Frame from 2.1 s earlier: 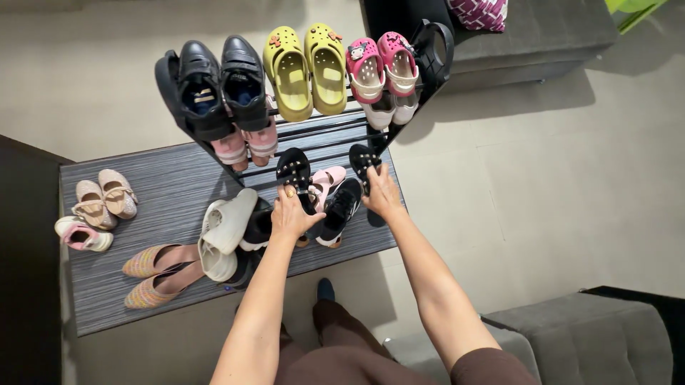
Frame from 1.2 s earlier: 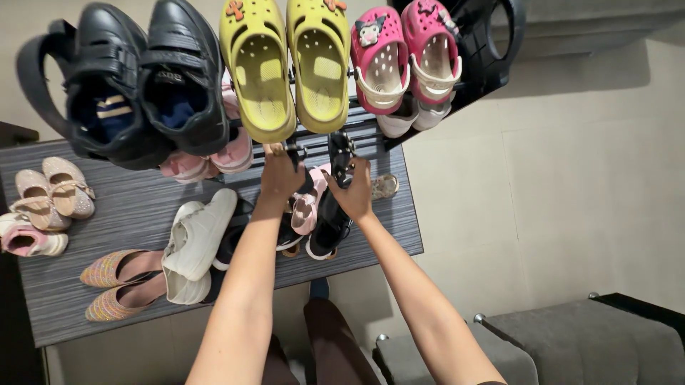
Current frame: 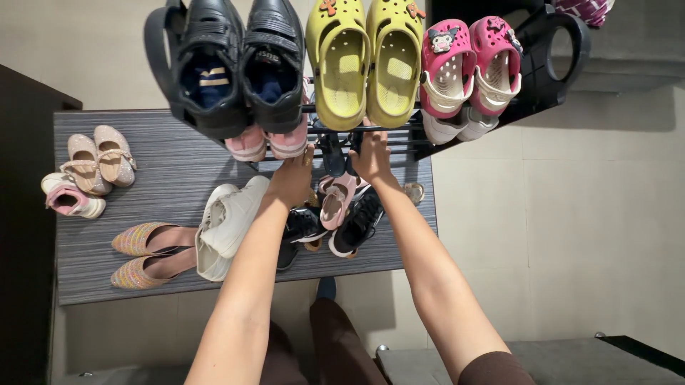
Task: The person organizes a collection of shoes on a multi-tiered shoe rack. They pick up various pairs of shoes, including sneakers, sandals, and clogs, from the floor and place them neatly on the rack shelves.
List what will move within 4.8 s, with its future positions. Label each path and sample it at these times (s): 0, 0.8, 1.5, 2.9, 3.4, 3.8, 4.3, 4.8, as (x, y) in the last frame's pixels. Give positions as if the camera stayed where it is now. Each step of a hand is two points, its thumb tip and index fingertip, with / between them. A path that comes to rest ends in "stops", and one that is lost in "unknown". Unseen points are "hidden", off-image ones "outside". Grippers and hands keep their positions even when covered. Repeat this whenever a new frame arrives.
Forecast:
pink ballet flat with bow: (337, 200) (336, 201) (376, 190) (395, 222) (409, 227) (420, 200) (439, 171) (430, 157)
pink ballet flat with bow: (358, 184) (358, 184) (348, 178) (306, 244) (313, 225) (359, 200) (402, 166) (401, 145)
left hand: (303, 184)/(309, 146) (285, 222)/(290, 211) (321, 210)/(322, 209) (315, 252)/(316, 234) (312, 238)/(323, 227) (349, 230)/(363, 224) (392, 203)/(392, 200) (386, 176)/(398, 171)
right hand: (350, 152)/(369, 122) (332, 247)/(327, 231) (364, 203)/(371, 209) (393, 235)/(409, 213) (403, 262)/(420, 236) (420, 240)/(429, 230) (442, 208)/(447, 200) (431, 180)/(432, 171)

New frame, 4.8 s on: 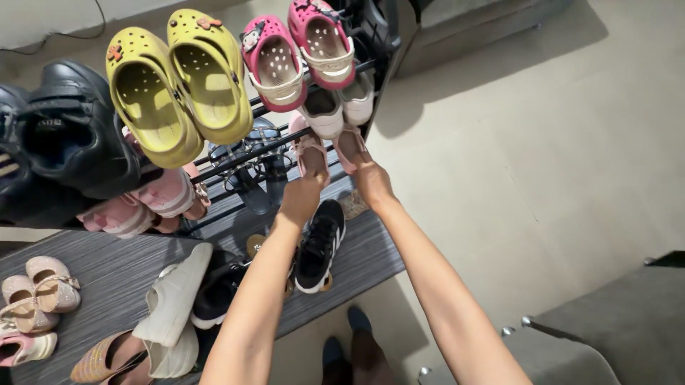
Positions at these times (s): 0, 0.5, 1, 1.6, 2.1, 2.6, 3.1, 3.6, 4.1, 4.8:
black studded sandal: (241, 176) (241, 176) (241, 176) (234, 176) (247, 228) (268, 233) (262, 183) (262, 189) stops
black studded sandal: (270, 163) (270, 163) (270, 163) (267, 168) (281, 205) (306, 215) (291, 178) (271, 180) stops
pink ballet flat with bow: (351, 149) (346, 142) (350, 146) (322, 148) stops
pink ballet flat with bow: (309, 150) (307, 135) (316, 134) (299, 149) stops
left hand: (312, 186)/(322, 176) (320, 167)/(327, 158) (325, 165)/(332, 146) (257, 200)/(238, 199) (270, 254)/(264, 244) (282, 247)/(280, 240) (277, 202)/(268, 195) (271, 205)/(266, 193) (258, 219)/(260, 215) (76, 347)/(83, 357)
right hand: (358, 171)/(355, 162) (350, 154)/(347, 138) (357, 155)/(353, 143) (283, 202)/(289, 191) (315, 227)/(310, 216) (338, 227)/(332, 222) (311, 200)/(310, 193) (297, 191)/(297, 180) (297, 198)/(302, 183) (158, 291)/(170, 291)

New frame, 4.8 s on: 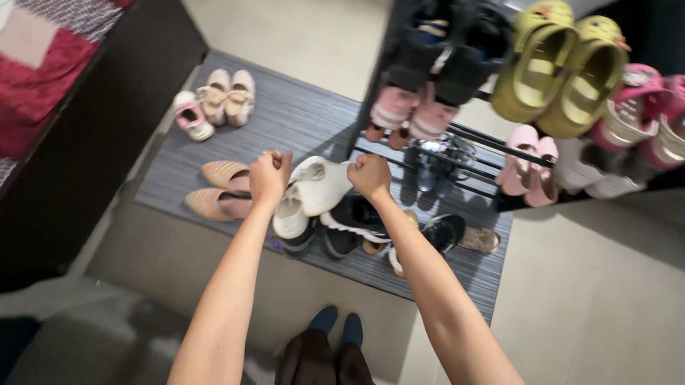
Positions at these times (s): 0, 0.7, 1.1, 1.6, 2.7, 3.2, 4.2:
white sneaker: (326, 186) (326, 186) (326, 186) (326, 186) (341, 179) (335, 171) (441, 199)
white sneaker: (294, 206) (294, 206) (294, 206) (294, 206) (308, 186) (297, 194) (393, 175)
left hand: (290, 153)/(282, 163) (177, 205)/(158, 193) (167, 159)/(155, 137) (209, 131)/(206, 114) (276, 228)/(291, 223) (291, 237)/(289, 223) (394, 204)/(409, 198)
right hand: (354, 167)/(358, 175) (273, 176)/(273, 154) (296, 139)/(292, 115) (320, 108)/(307, 97) (314, 207)/(312, 185) (326, 200)/(337, 182) (432, 213)/(449, 205)

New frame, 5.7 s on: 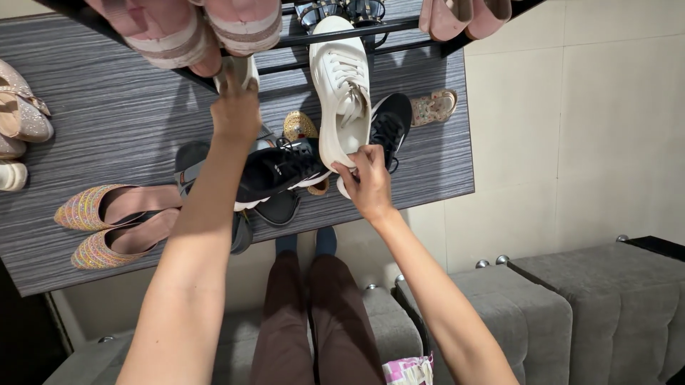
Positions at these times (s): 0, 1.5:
white sneaker: (341, 94) (336, 64)
white sneaker: (238, 77) (229, 93)
left hand: (251, 103)/(250, 82) (236, 108)/(221, 82)
right hand: (335, 166)/(350, 158) (309, 134)/(318, 131)

